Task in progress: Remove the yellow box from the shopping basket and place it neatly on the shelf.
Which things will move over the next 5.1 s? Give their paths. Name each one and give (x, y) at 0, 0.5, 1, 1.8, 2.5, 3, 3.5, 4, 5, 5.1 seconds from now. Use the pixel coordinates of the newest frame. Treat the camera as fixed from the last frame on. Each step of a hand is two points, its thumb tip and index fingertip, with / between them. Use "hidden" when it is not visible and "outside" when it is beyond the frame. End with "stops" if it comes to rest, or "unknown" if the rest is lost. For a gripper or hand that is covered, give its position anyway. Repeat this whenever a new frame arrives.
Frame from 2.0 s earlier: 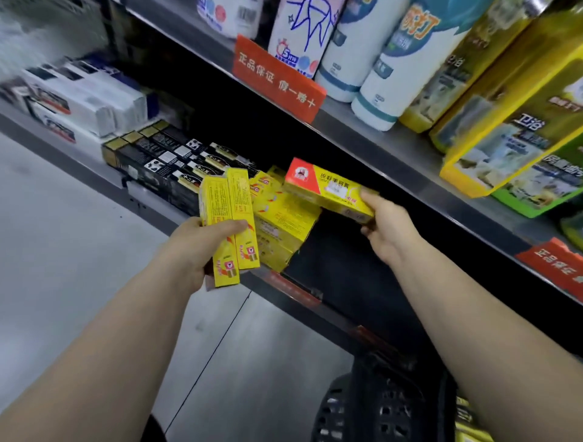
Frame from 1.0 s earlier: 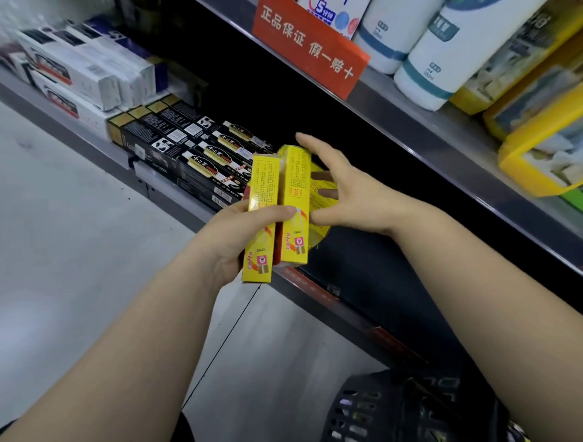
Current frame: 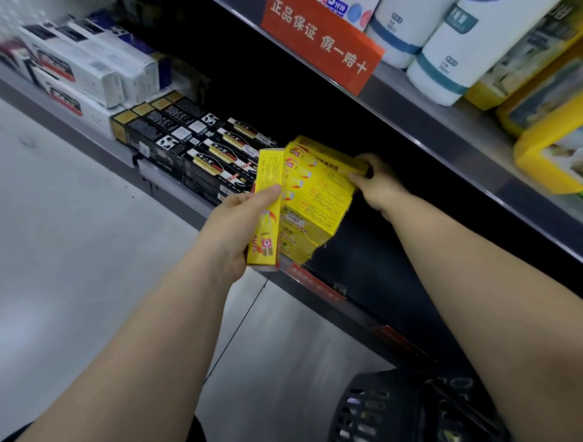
yellow and red shoe polish box: (332, 156) (305, 144) (305, 144) (305, 144) (305, 144) (305, 144) hidden hidden hidden hidden
yellow and red shoe polish box: (267, 208) (285, 207) (330, 175) (323, 144) (335, 148) (335, 148) hidden hidden hidden hidden
left hand: (281, 186)/(270, 198) (294, 201)/(286, 202) (285, 193)/(281, 178) (315, 240)/(308, 196) (334, 234)/(330, 191) outside outside outside outside outside
right hand: (346, 169)/(354, 157) (308, 208)/(302, 134) (342, 189)/(352, 170) (335, 162)/(345, 151) (356, 174)/(370, 155) (556, 382)/(559, 371) outside outside outside outside

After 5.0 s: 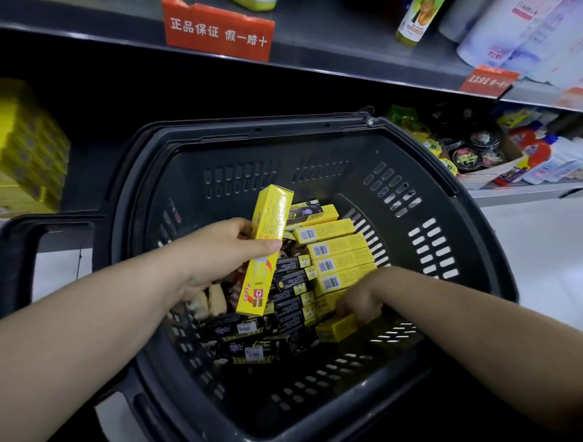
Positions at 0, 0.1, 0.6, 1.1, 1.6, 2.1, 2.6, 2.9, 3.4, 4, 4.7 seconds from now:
yellow and red shoe polish box: (264, 250) (263, 247) (256, 242) (255, 230) (126, 165) outside outside outside outside outside outside
yellow and red shoe polish box: (343, 325) (344, 326) (342, 292) (286, 238) (196, 158) outside outside outside hidden hidden hidden
left hand: (283, 244)/(276, 236) (281, 239)/(269, 229) (278, 237)/(264, 232) (287, 234)/(277, 223) (126, 134)/(151, 157) outside outside outside outside outside outside
right hand: (358, 322)/(334, 309) (364, 319)/(330, 313) (333, 299)/(319, 269) (288, 197)/(282, 189) (217, 82)/(224, 115) outside outside/(16, 49) outside/(21, 30) (12, 75)/(9, 77) outside outside

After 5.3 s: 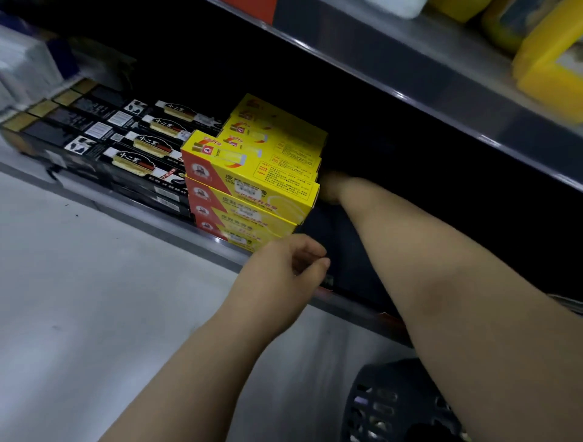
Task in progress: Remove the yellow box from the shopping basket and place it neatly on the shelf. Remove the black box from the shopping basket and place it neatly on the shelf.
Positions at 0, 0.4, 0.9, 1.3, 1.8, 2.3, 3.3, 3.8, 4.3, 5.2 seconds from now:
yellow and red shoe polish box: hidden (347, 187) (337, 140) (261, 135) (262, 144) stops
left hand: (327, 256)/(332, 251) (334, 258)/(341, 254) (305, 235)/(307, 242) (284, 222)/(250, 197) (278, 220)/(245, 177) (291, 226)/(278, 193) outside outside outside outside
right hand: (307, 185)/(310, 176) (347, 180)/(354, 176) (357, 161)/(363, 147) (292, 156)/(287, 133) (269, 203)/(288, 145) (277, 196)/(309, 144) outside outside outside outside

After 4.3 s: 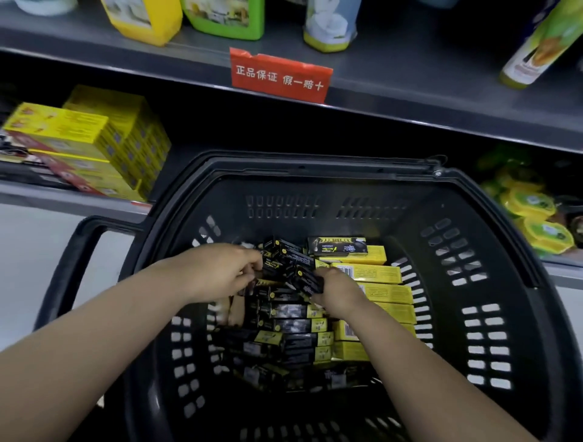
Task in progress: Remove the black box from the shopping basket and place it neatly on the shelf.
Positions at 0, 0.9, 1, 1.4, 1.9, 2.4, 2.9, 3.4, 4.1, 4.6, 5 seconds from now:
black box with yellow end: (299, 273) (253, 276) (248, 276) (252, 280) (258, 276) (235, 267) (233, 264) (227, 265) (141, 237) (61, 228) (139, 238)
black box with yellow end: hidden hidden hidden (293, 300) (281, 272) (258, 259) (254, 249) (249, 250) (180, 220) (91, 215) (157, 217)
black box with yellow end: (251, 341) (251, 341) (251, 341) (251, 341) (251, 341) (244, 341) (292, 237) (270, 251) (215, 227) (181, 187) (202, 156)
left hand: (257, 272)/(266, 267) (268, 280)/(263, 250) (264, 277)/(261, 262) (268, 276)/(263, 261) (286, 285)/(276, 262) (262, 287)/(254, 262) (264, 267)/(262, 259) (269, 268)/(255, 248) (196, 230)/(187, 205) (99, 201)/(82, 195) (165, 211)/(174, 216)
right hand: (310, 295)/(311, 275) (304, 293)/(306, 272) (309, 309)/(314, 277) (298, 319)/(307, 290) (277, 254)/(276, 267) (259, 347)/(261, 322) (288, 274)/(304, 259) (262, 293)/(277, 285) (200, 203)/(209, 164) (171, 170)/(202, 166) (217, 141)/(220, 148)

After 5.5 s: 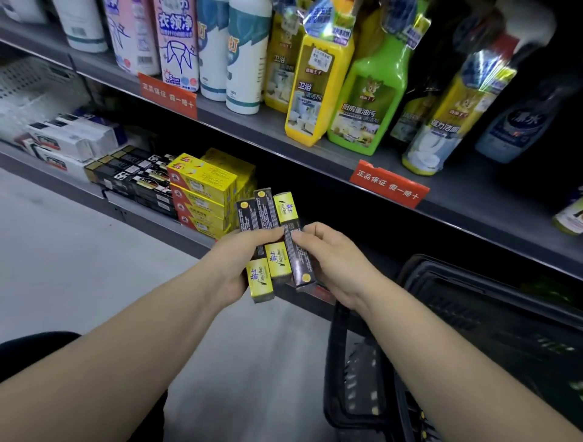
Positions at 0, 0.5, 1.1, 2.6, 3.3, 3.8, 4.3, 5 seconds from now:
black box with yellow end: (254, 250) (217, 228) (194, 257) (221, 261) (215, 260) (220, 251) (253, 227) (265, 225)
black box with yellow end: (272, 234) (239, 219) (208, 247) (237, 252) (254, 246) stops
black box with yellow end: (294, 239) (275, 236) (272, 233) hidden (254, 235) stops
left hand: (285, 235)/(286, 234) (252, 228)/(246, 226) (217, 250)/(213, 250) (231, 251)/(239, 248) (226, 250)/(216, 249) (226, 246)/(216, 247) (233, 250)/(215, 226) (257, 257)/(247, 239)
right hand: (286, 235)/(292, 241) (263, 225)/(265, 225) (254, 230)/(265, 234) (234, 241)/(231, 223) (260, 246)/(268, 239) (259, 249)/(259, 221) (260, 231)/(257, 221) (264, 230)/(268, 218)

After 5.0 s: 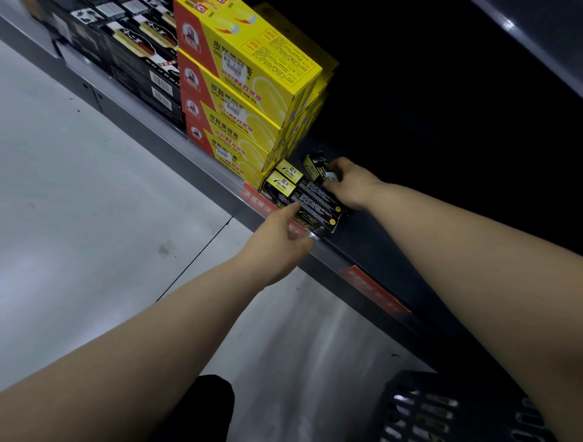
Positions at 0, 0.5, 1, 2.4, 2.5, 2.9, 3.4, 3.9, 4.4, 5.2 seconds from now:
left hand: (314, 234)/(299, 195) (300, 228)/(292, 190) (290, 228)/(285, 186) outside outside outside outside outside outside outside
right hand: (322, 181)/(329, 163) (315, 178)/(312, 165) (302, 201)/(314, 168) outside outside outside outside outside outside outside

